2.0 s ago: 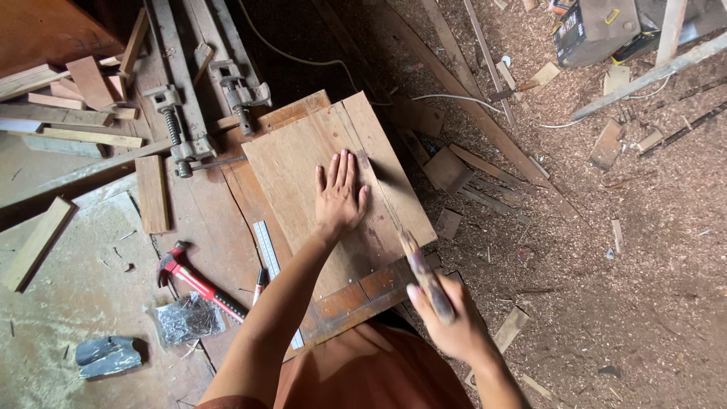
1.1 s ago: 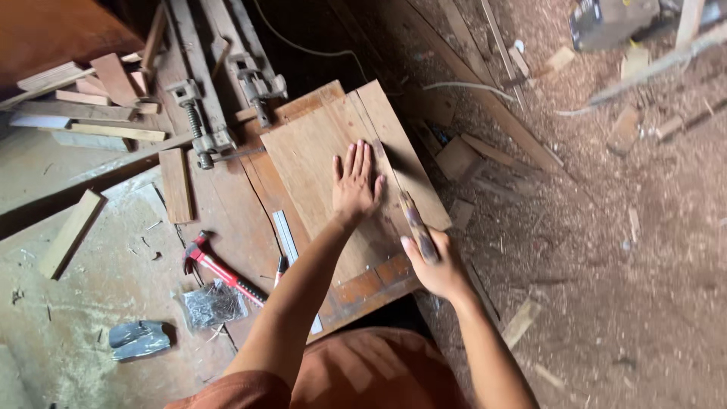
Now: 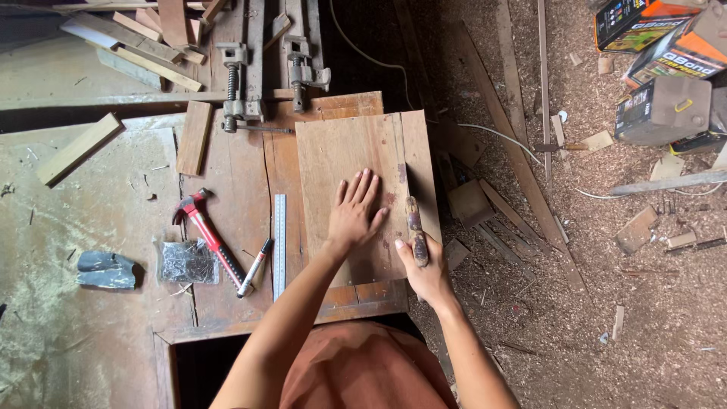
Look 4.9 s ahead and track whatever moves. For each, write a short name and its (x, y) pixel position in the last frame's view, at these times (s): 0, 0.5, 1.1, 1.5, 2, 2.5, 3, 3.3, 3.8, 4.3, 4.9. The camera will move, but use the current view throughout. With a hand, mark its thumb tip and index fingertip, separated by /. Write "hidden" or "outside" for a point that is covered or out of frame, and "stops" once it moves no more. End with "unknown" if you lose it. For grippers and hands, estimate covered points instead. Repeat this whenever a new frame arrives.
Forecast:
hand saw with wooden handle: (412, 216) (413, 219) (413, 219) (409, 228) (409, 228) (409, 228) (410, 225) (409, 216) (415, 242) (423, 276) (416, 234)
plywood board: (368, 199) (368, 200) (368, 199) (371, 198) (369, 197) (369, 199) (370, 199) (372, 194) (367, 199) (369, 202) (378, 210)
left hand: (385, 208)/(373, 174) (383, 252)/(365, 207) (371, 195)/(349, 168) (384, 217)/(368, 186) (387, 219)/(370, 188) (388, 220)/(371, 191) (392, 218)/(375, 187) (396, 216)/(390, 184) (391, 219)/(384, 186) (393, 221)/(384, 187) (400, 229)/(391, 194)
right hand: (398, 243)/(405, 255) (396, 250)/(404, 260) (392, 256)/(401, 259) (447, 242)/(428, 233) (425, 221)/(420, 219) (429, 223)/(422, 224) (397, 278)/(410, 254) (391, 249)/(396, 248) (403, 265)/(409, 280) (409, 308)/(409, 305) (398, 248)/(404, 255)

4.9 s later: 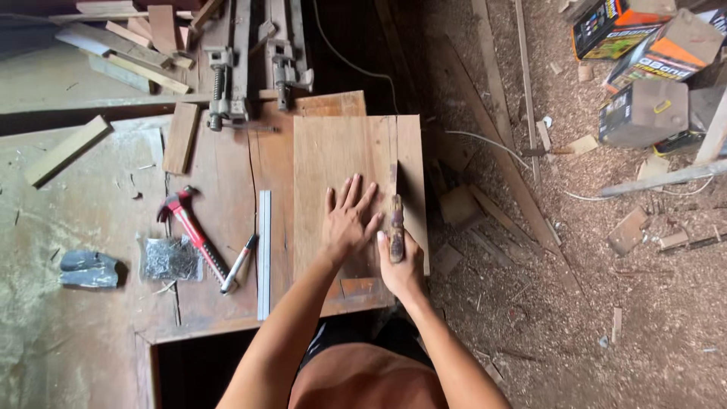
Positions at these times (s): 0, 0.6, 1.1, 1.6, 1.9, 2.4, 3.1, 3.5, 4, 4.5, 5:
hand saw with wooden handle: (396, 216) (396, 226) (396, 247) (403, 198) (401, 201) (402, 205) (420, 239) (416, 237) (419, 242) (421, 230) (415, 215)
plywood board: (360, 197) (360, 192) (359, 191) (362, 193) (359, 190) (360, 200) (373, 235) (373, 233) (372, 234) (373, 228) (372, 215)
left hand: (382, 214)/(373, 181) (382, 212)/(373, 180) (383, 216)/(373, 181) (387, 231)/(380, 192) (379, 218)/(367, 185) (330, 175)/(307, 145) (352, 184)/(323, 162) (350, 184)/(325, 160) (366, 205)/(355, 171) (407, 269)/(413, 243) (393, 218)/(379, 182)
right hand: (379, 230)/(385, 237) (374, 254)/(379, 265) (376, 277)/(384, 289) (386, 205)/(386, 220) (387, 216)/(388, 229) (391, 225)/(402, 240) (415, 268)/(427, 282) (410, 267)/(419, 278) (412, 267)/(419, 279) (417, 257)/(424, 266) (404, 235)/(414, 244)

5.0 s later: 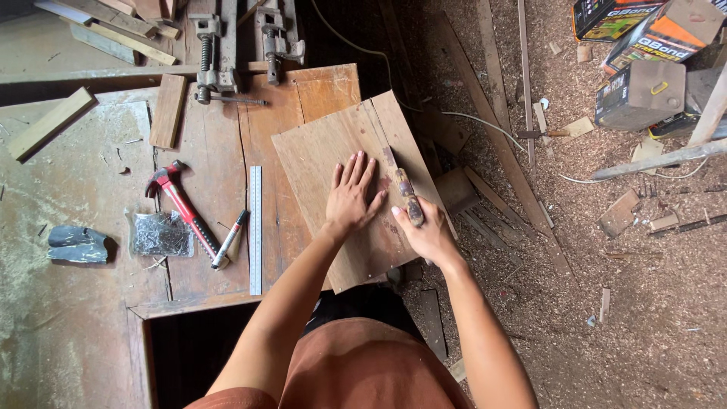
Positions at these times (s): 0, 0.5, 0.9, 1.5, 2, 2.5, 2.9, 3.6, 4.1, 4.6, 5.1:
hand saw with wooden handle: (406, 189) (408, 209) (386, 169) (395, 187) (397, 226) (390, 188) (392, 195) (384, 184) (398, 226) (396, 239) (388, 200)
plywood board: (363, 190) (350, 176) (349, 174) (345, 169) (345, 176) (348, 173) (347, 169) stops
left hand: (384, 192)/(370, 156) (370, 185)/(362, 144) (371, 184)/(360, 141) (372, 187)/(360, 139) (371, 185)/(360, 143) (373, 188)/(361, 142) stops
right hand: (395, 208)/(404, 217) (400, 237)/(407, 252) (372, 186)/(382, 188) (385, 211)/(394, 226) (385, 256)/(393, 237) (380, 213)/(388, 221) (382, 219)/(385, 229) (372, 204)/(379, 216) (387, 257)/(383, 253) (387, 268)/(386, 254) (377, 225)/(384, 237)

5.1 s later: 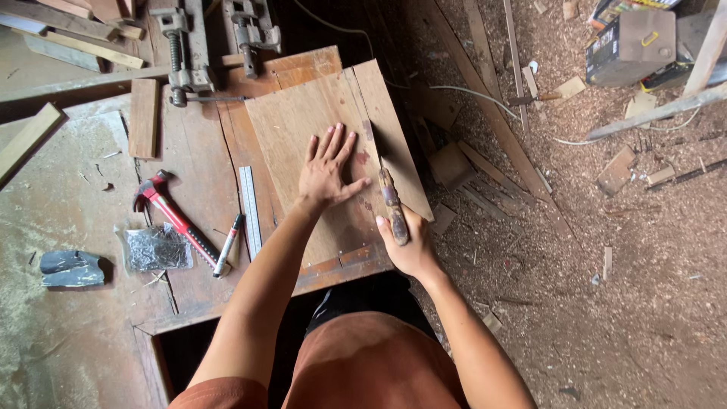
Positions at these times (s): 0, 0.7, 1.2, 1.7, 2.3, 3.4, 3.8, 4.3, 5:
hand saw with wooden handle: (389, 192) (384, 194) (382, 201) (392, 243) (386, 210) (377, 195) (400, 255) (395, 248) (394, 261)
plywood board: (338, 162) (339, 173) (339, 174) (343, 188) stops
left hand: (372, 182)/(353, 131) (368, 189)/(351, 139) (371, 194)/(352, 143) (371, 203)/(356, 157) stops
right hand: (380, 219)/(388, 230) (375, 223)/(381, 229) (371, 228)/(377, 233) (378, 275)/(390, 288) (373, 236)/(379, 248) (362, 216)/(368, 222) (390, 290)/(396, 300) (384, 285)/(386, 288) (383, 297)/(391, 308)

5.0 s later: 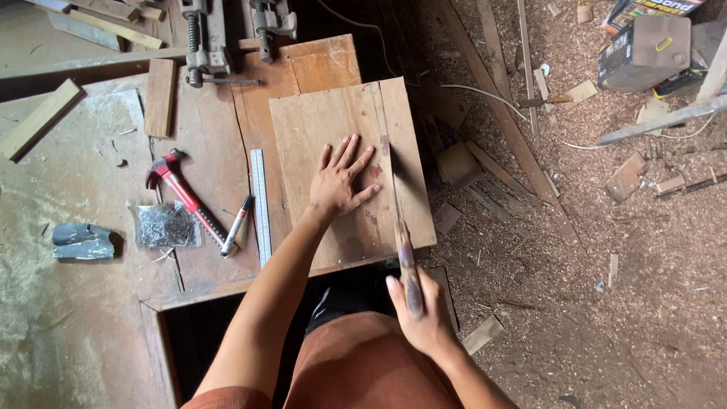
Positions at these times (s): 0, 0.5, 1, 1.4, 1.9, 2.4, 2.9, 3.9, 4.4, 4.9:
hand saw with wooden handle: (403, 243) (397, 196) (392, 189) (412, 257) (394, 180) (397, 206) (398, 231) (389, 165) (395, 206) (407, 238)
left hand: (380, 188)/(371, 146) (377, 187)/(369, 145) (379, 190)/(372, 148) (377, 185)/(369, 145) (377, 184)/(369, 142) (374, 153)/(374, 119) stops
right hand: (390, 278)/(398, 289) (385, 219)/(390, 233) (379, 213)/(385, 224) (398, 293)/(405, 308) (380, 200)/(388, 220) (381, 236)/(390, 247) (381, 263)/(390, 282) (373, 173)/(387, 180) (379, 237)/(386, 257) (389, 281)/(399, 301)

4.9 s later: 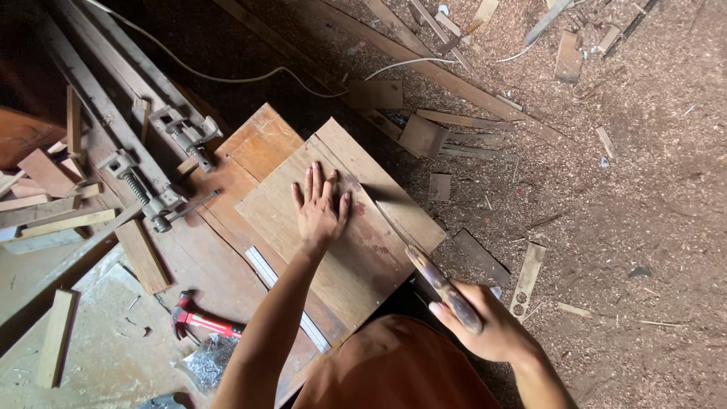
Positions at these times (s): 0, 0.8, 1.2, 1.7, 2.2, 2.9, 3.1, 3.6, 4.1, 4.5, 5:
hand saw with wooden handle: (423, 261) (398, 237) (405, 254) (369, 202) (389, 230) (417, 261) (381, 215) (429, 266) (408, 263) (391, 226) (398, 224)
right hand: (431, 309)/(449, 320) (402, 269)/(416, 279) (412, 297)/(426, 309) (367, 223)/(375, 228) (393, 264)/(410, 276) (424, 304)/(442, 317) (382, 242)/(389, 249) (435, 311)/(454, 323) (413, 304)/(429, 318) (392, 257)/(410, 266) (402, 251)/(413, 259)

